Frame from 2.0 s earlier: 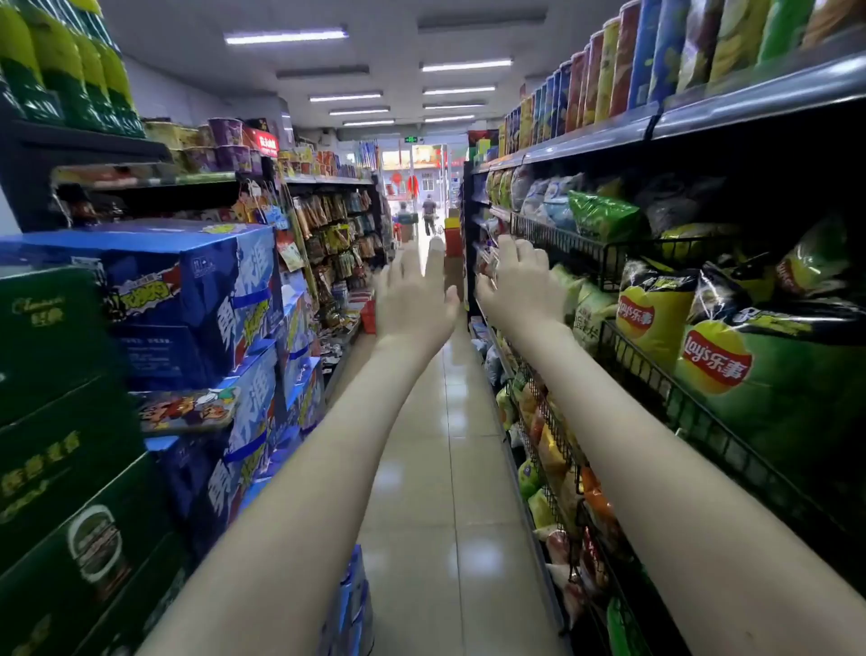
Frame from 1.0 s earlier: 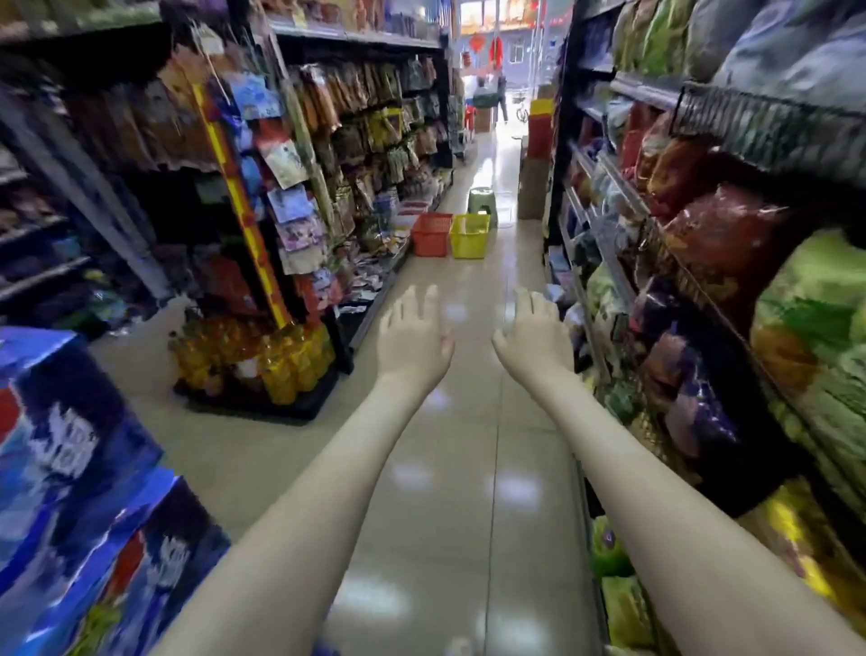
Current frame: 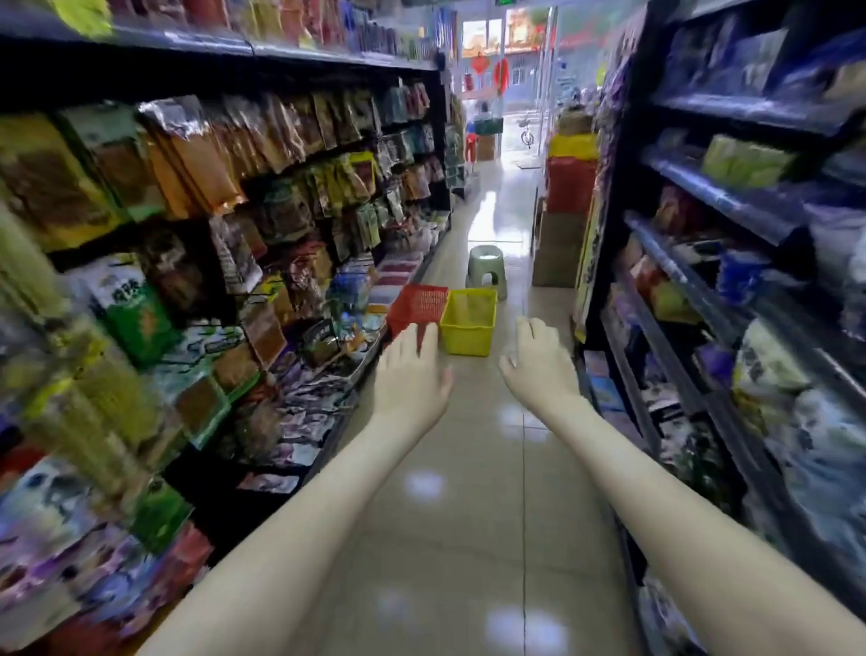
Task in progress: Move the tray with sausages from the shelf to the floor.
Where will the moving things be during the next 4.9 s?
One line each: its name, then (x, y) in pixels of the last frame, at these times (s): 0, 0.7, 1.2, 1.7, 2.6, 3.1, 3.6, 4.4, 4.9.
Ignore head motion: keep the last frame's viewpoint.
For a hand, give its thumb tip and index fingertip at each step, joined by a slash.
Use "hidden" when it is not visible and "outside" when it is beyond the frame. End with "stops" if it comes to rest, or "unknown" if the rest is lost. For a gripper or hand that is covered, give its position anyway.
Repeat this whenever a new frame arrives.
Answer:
left hand: (443, 378)/(424, 339) (503, 219)/(497, 203) (479, 195)/(470, 184) (470, 176)/(461, 170) (452, 178)/(443, 175) (420, 171)/(411, 169) (410, 186)/(400, 185) (426, 257)/(417, 255) (435, 262)/(428, 259)
right hand: (507, 356)/(519, 329) (518, 209)/(525, 195) (488, 186)/(488, 177) (475, 173)/(472, 165) (451, 177)/(444, 173) (419, 173)/(413, 171) (407, 188)/(399, 187) (430, 261)/(418, 256) (433, 259)/(428, 257)

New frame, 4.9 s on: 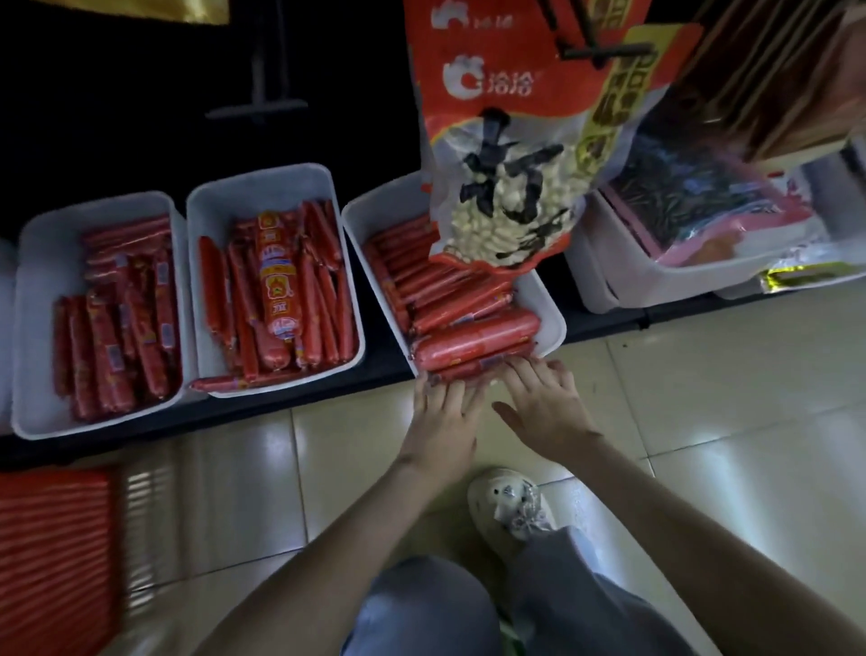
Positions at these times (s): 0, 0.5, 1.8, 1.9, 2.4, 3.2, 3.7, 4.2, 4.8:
white tray with thin sausages and one thick plain red sausage: (453, 287) (473, 310) (496, 325) (498, 328) (529, 358) (684, 451) (623, 430) stops
left hand: (461, 439)/(478, 381) (500, 431)/(498, 432) (454, 302)/(398, 247) (455, 283)/(385, 241) (485, 338)/(409, 299) (635, 456)/(616, 392) (484, 384)/(467, 332) (124, 507)/(67, 398) (222, 530)/(164, 469)
right hand: (494, 409)/(501, 370) (520, 414)/(529, 356) (563, 355)/(628, 330) (542, 350)/(631, 325) (568, 384)/(611, 333) (707, 483)/(766, 445) (607, 418)/(620, 360) (212, 463)/(223, 377) (284, 503)/(280, 420)

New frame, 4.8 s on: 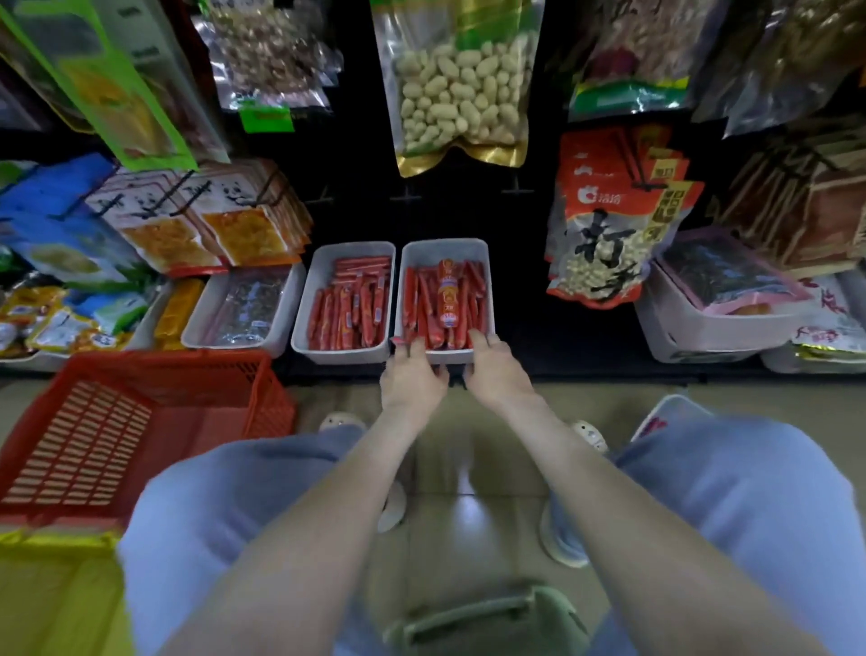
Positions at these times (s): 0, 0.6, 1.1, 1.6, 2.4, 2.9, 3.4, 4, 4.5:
white tray with thin sausages and one thick orange-labelled sausage: (445, 298) (445, 298) (467, 308) (467, 310) (472, 321) (474, 328) (477, 333) (468, 414) (468, 430)
left hand: (441, 366)/(418, 336) (451, 368)/(432, 341) (489, 382)/(488, 353) (433, 383)/(436, 332) (466, 324)/(430, 303) (464, 331)/(423, 310) (450, 338)/(417, 318) (430, 409)/(402, 385) (438, 429)/(411, 410)
right hand: (468, 365)/(472, 329) (464, 367)/(463, 340) (503, 365)/(527, 340) (442, 379)/(452, 343) (512, 333)/(547, 309) (501, 334)/(537, 309) (509, 337)/(533, 305) (507, 421)/(526, 390) (506, 440)/(527, 408)

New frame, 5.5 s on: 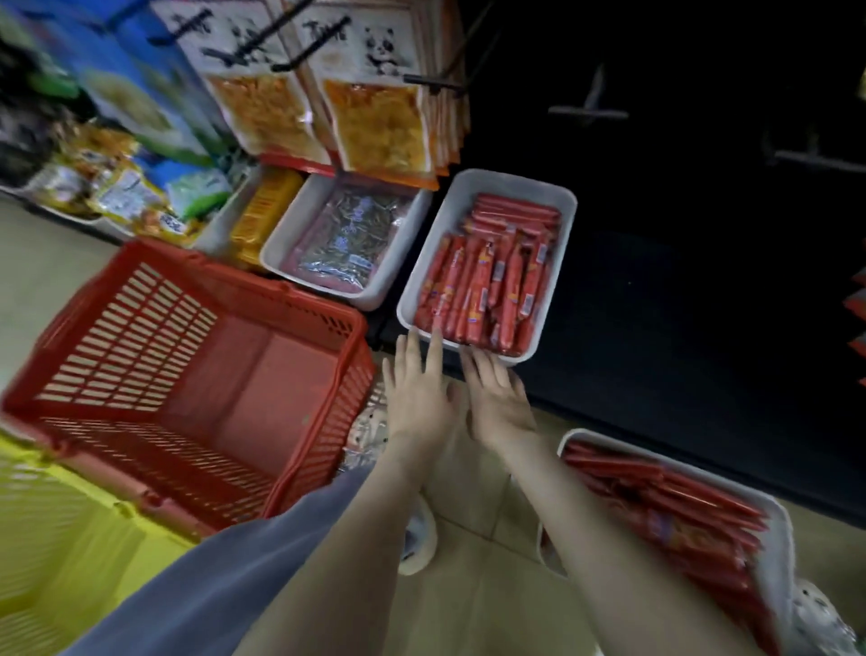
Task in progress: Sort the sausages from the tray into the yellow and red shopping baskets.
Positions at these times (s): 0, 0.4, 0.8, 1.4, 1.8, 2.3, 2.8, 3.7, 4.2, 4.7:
white tray with only thin red sausages: (489, 265) (489, 263) (538, 303) (560, 334) (570, 351) (541, 388) (450, 455) (442, 462) (459, 461) (459, 461)
left hand: (450, 378)/(431, 323) (477, 383)/(459, 331) (514, 421)/(523, 396) (636, 439)/(618, 415) (545, 334)/(485, 275) (512, 364)/(479, 302) (409, 452)/(359, 418) (408, 469)/(393, 428) (267, 501)/(262, 426) outside
right hand: (476, 399)/(469, 339) (513, 371)/(498, 346) (655, 378)/(631, 367) (635, 402)/(704, 367) (630, 379)/(714, 362) (617, 408)/(655, 365) (516, 460)/(539, 403) (489, 471)/(509, 416) (363, 479)/(355, 408) outside

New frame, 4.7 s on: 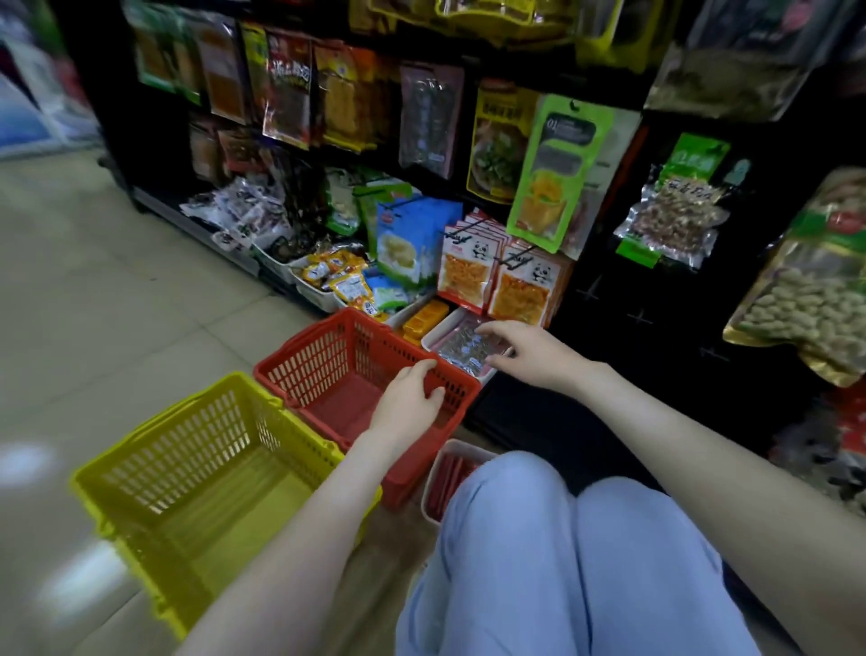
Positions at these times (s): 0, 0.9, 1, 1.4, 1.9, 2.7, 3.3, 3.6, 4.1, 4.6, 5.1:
pair of thin red sausages: hidden hidden hidden (517, 480) (465, 380) (348, 435) (352, 466) (386, 413) stops
small bunch of thin red sausages: hidden hidden hidden hidden hidden hidden hidden hidden hidden (506, 478) (493, 387)
left hand: (439, 386)/(433, 358) (454, 452)/(457, 438) (451, 452)/(458, 437) (452, 438)/(452, 430) (457, 403)/(464, 407) (339, 435)/(327, 416) (339, 430)/(328, 419) (349, 428)/(335, 418) (407, 456)/(387, 451) (406, 456)/(388, 448) (452, 399)/(444, 398)
right hand: (485, 356)/(473, 330) (512, 507)/(503, 466) (515, 497)/(504, 465) (511, 495)/(511, 485) (456, 364)/(450, 356) (346, 454)/(344, 447) (361, 473)/(357, 439) (376, 448)/(352, 423) (498, 498)/(491, 468) (497, 496)/(491, 469) (478, 404)/(476, 395)

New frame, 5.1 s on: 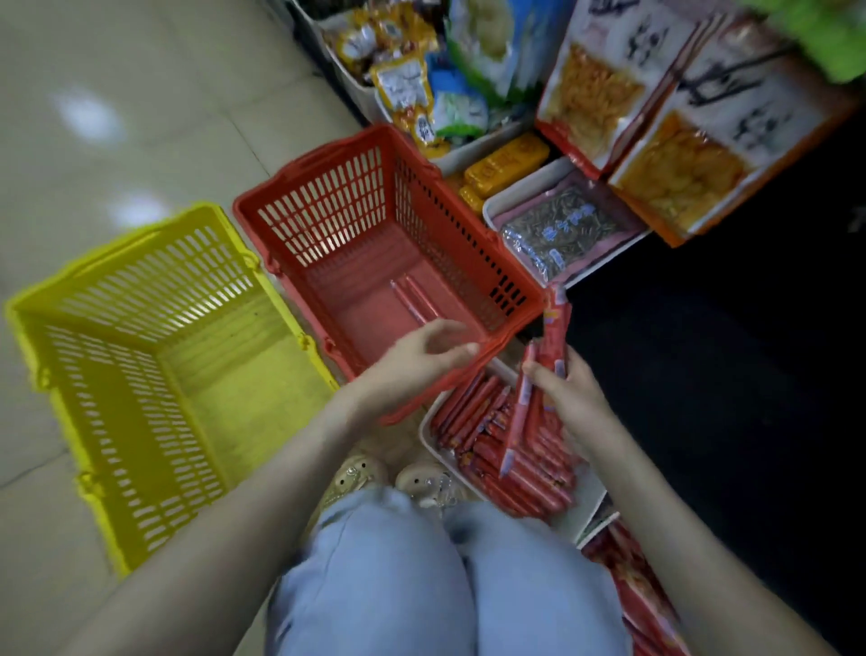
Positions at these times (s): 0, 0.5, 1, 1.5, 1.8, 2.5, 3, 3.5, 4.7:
small bunch of thin red sausages: (555, 345) (460, 313) (313, 289) (341, 286) (393, 276) (391, 309) (410, 305) stops
single thin red sausage: (518, 408) (381, 346) (236, 327) (268, 298) (288, 279) (302, 283) (236, 331) (309, 424) (315, 403)
left hand: (476, 349)/(469, 334) (422, 335)/(449, 339) (295, 320)/(313, 290) (296, 288)/(305, 280) (311, 275)/(305, 270) (317, 273)/(313, 270) (244, 330)/(241, 326) (303, 425)/(286, 397) (436, 404)/(432, 370)
right hand: (521, 362)/(523, 347) (407, 305)/(388, 280) (262, 302)/(255, 281) (316, 319)/(311, 288) (396, 312)/(393, 264) (413, 329)/(386, 296) (298, 308)/(288, 265) (295, 356)/(287, 321) (527, 441)/(543, 400)

